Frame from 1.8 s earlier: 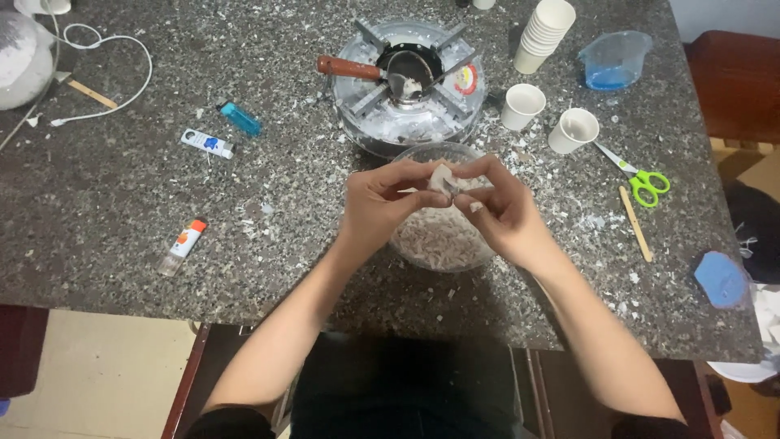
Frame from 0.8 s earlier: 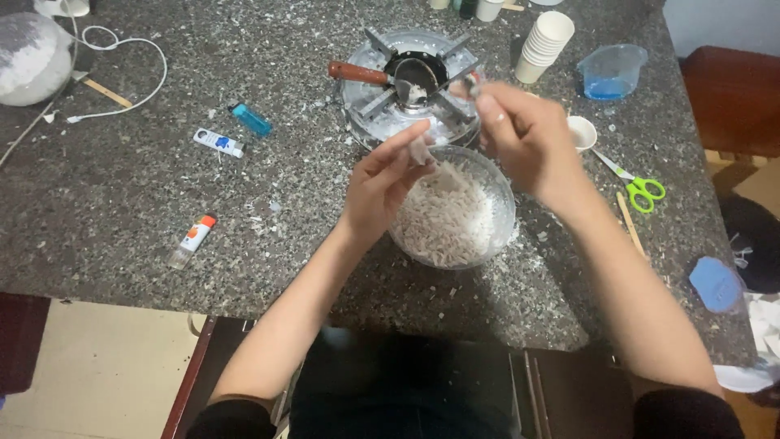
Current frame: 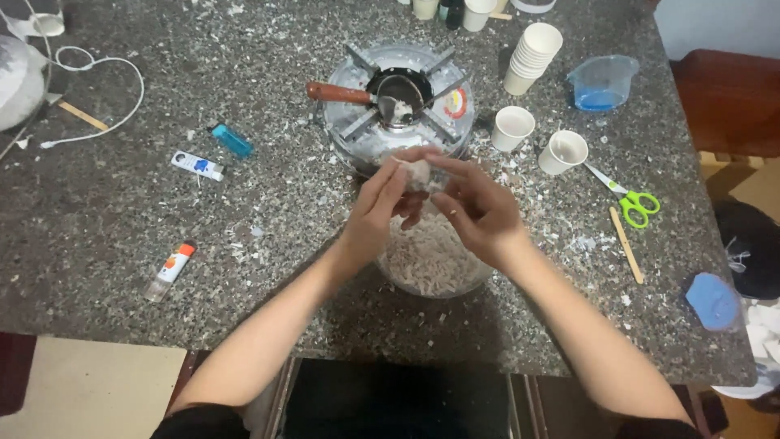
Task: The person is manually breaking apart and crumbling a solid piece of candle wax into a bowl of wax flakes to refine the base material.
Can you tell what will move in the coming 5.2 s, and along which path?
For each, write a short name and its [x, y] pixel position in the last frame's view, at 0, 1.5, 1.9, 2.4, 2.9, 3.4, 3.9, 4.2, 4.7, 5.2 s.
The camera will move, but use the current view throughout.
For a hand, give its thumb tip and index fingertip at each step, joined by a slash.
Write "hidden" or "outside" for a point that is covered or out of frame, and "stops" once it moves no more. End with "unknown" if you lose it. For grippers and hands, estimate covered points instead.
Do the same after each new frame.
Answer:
white candle stub with wick: [416, 173] [419, 188] stops
small thin metal blade: [435, 178] [429, 194] [430, 192] [437, 188] [432, 193] stops
left hand: [401, 165]/[436, 146] [402, 176]/[436, 148] [405, 177]/[441, 150] [409, 180]/[444, 154] [405, 177]/[443, 151] [403, 177]/[438, 150] [403, 178]/[436, 151] [407, 181]/[440, 150] [405, 184]/[434, 150] [404, 176]/[444, 166]
right hand: [439, 196]/[432, 162] [434, 210]/[430, 176] [432, 206]/[427, 177] [443, 196]/[433, 179] [433, 211]/[428, 179] [434, 219]/[434, 182] [430, 213]/[429, 181] [433, 212]/[430, 177] [421, 206]/[415, 168] [437, 209]/[431, 180]

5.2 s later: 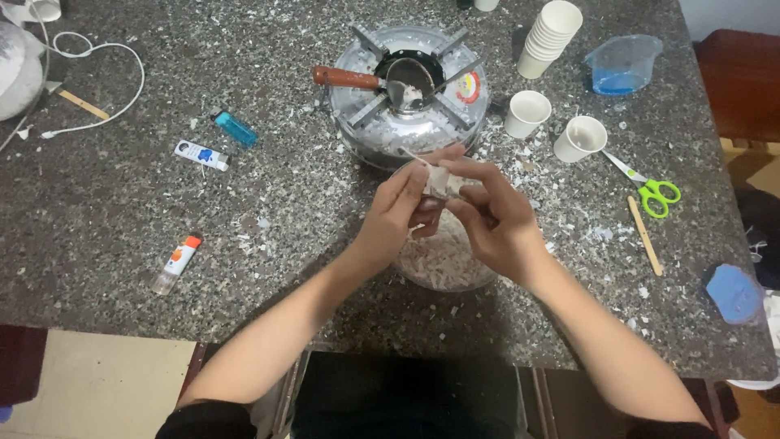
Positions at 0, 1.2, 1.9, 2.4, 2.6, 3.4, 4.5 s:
left hand: [422, 165]/[463, 155] [420, 172]/[456, 143] [424, 177]/[448, 142] [420, 174]/[455, 144] [420, 173]/[453, 143] [425, 179]/[455, 144] [427, 182]/[453, 144]
right hand: [454, 201]/[448, 170] [451, 200]/[446, 174] [452, 196]/[443, 177] [453, 208]/[451, 174] [452, 210]/[448, 171] [456, 197]/[447, 173] [469, 191]/[451, 176]

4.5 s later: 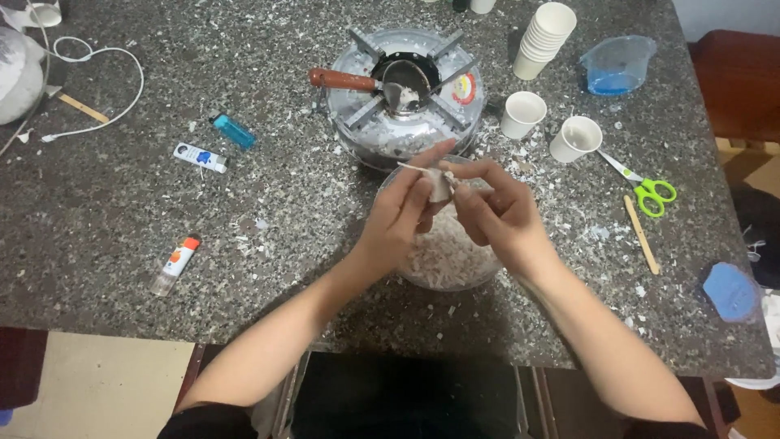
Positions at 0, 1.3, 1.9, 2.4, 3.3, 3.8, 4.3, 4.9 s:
small thin metal blade: [451, 182] [458, 177] [446, 190] [442, 193] [441, 190] [448, 187] [444, 191] [444, 197]
left hand: [422, 181]/[447, 144] [427, 173]/[457, 169] [426, 182]/[458, 157] [424, 181]/[445, 150] stops
right hand: [464, 190]/[446, 175] [469, 188]/[451, 161] [453, 204]/[446, 170] [449, 207]/[445, 169] [452, 207]/[443, 164] [453, 201]/[444, 170] [451, 207]/[445, 171] [455, 208]/[447, 169]

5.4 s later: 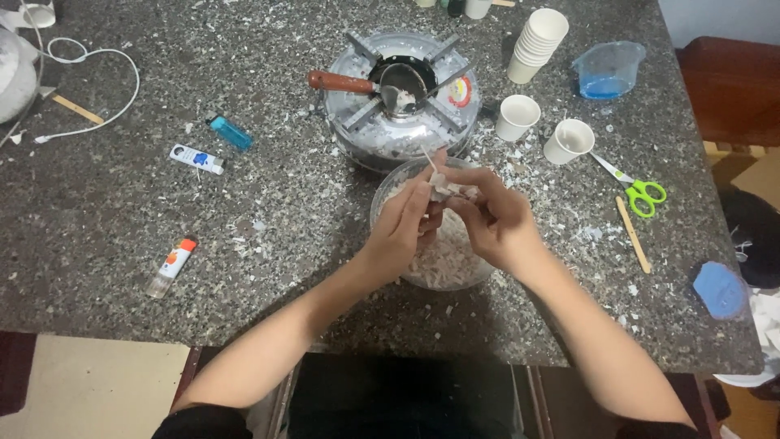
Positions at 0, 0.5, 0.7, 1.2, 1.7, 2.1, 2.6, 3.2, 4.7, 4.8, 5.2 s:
white candle stub with wick: [438, 185] [441, 182] [441, 181] [439, 172] [438, 168] [439, 170] [435, 178] [441, 174] [442, 187] [443, 187] [441, 180]
small thin metal blade: [447, 189] [452, 186] [452, 184] [468, 165] [460, 172] [466, 174] [452, 182] stops
left hand: [419, 185]/[444, 152] [423, 184]/[448, 153] [424, 188]/[442, 152] [431, 177]/[448, 142] [447, 183]/[447, 155] [448, 182]/[446, 157] [439, 185]/[449, 162] [430, 171]/[444, 156] [437, 178]/[460, 172] [437, 179]/[458, 167] [432, 177]/[445, 157]
right hand: [450, 198]/[444, 174] [455, 189]/[444, 167] [458, 194]/[444, 169] [481, 179]/[469, 148] [467, 188]/[461, 157] [472, 181]/[467, 173] [452, 197]/[453, 174] [464, 194]/[456, 165] [461, 198]/[454, 177] [461, 196]/[456, 179] [460, 199]/[448, 166]

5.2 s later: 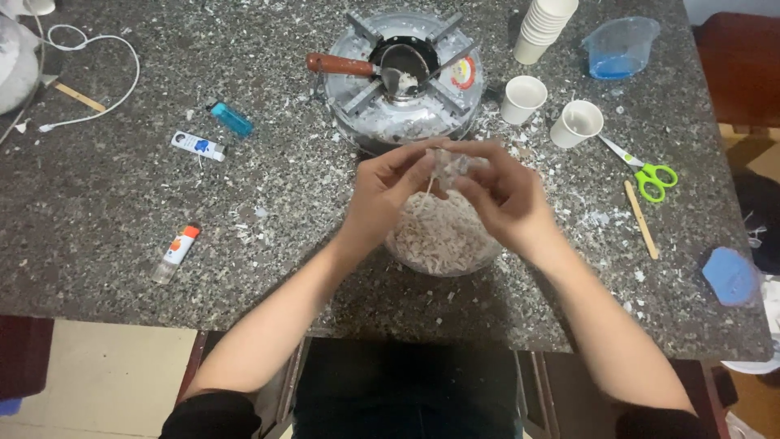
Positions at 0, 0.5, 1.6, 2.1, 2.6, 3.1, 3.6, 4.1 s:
left hand: [432, 160]/[445, 139] [440, 163]/[453, 146] [435, 164]/[447, 138] [445, 179]/[448, 146] [441, 163]/[452, 138] [435, 164]/[449, 134] stops

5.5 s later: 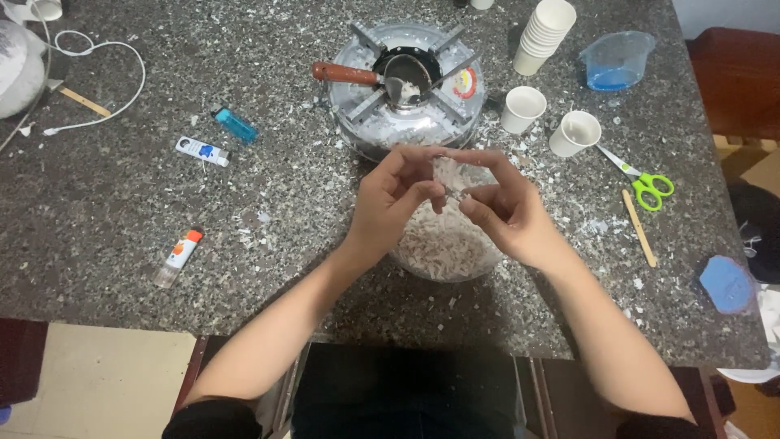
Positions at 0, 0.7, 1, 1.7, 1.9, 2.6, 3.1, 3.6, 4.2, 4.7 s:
right hand: [467, 200]/[454, 156] [476, 179]/[467, 172] [467, 196]/[453, 161] [464, 195]/[449, 153] [463, 196]/[449, 159] [469, 180]/[453, 158] [459, 198]/[444, 158] [467, 183]/[452, 167] [454, 201]/[448, 163] [463, 185]/[454, 168]

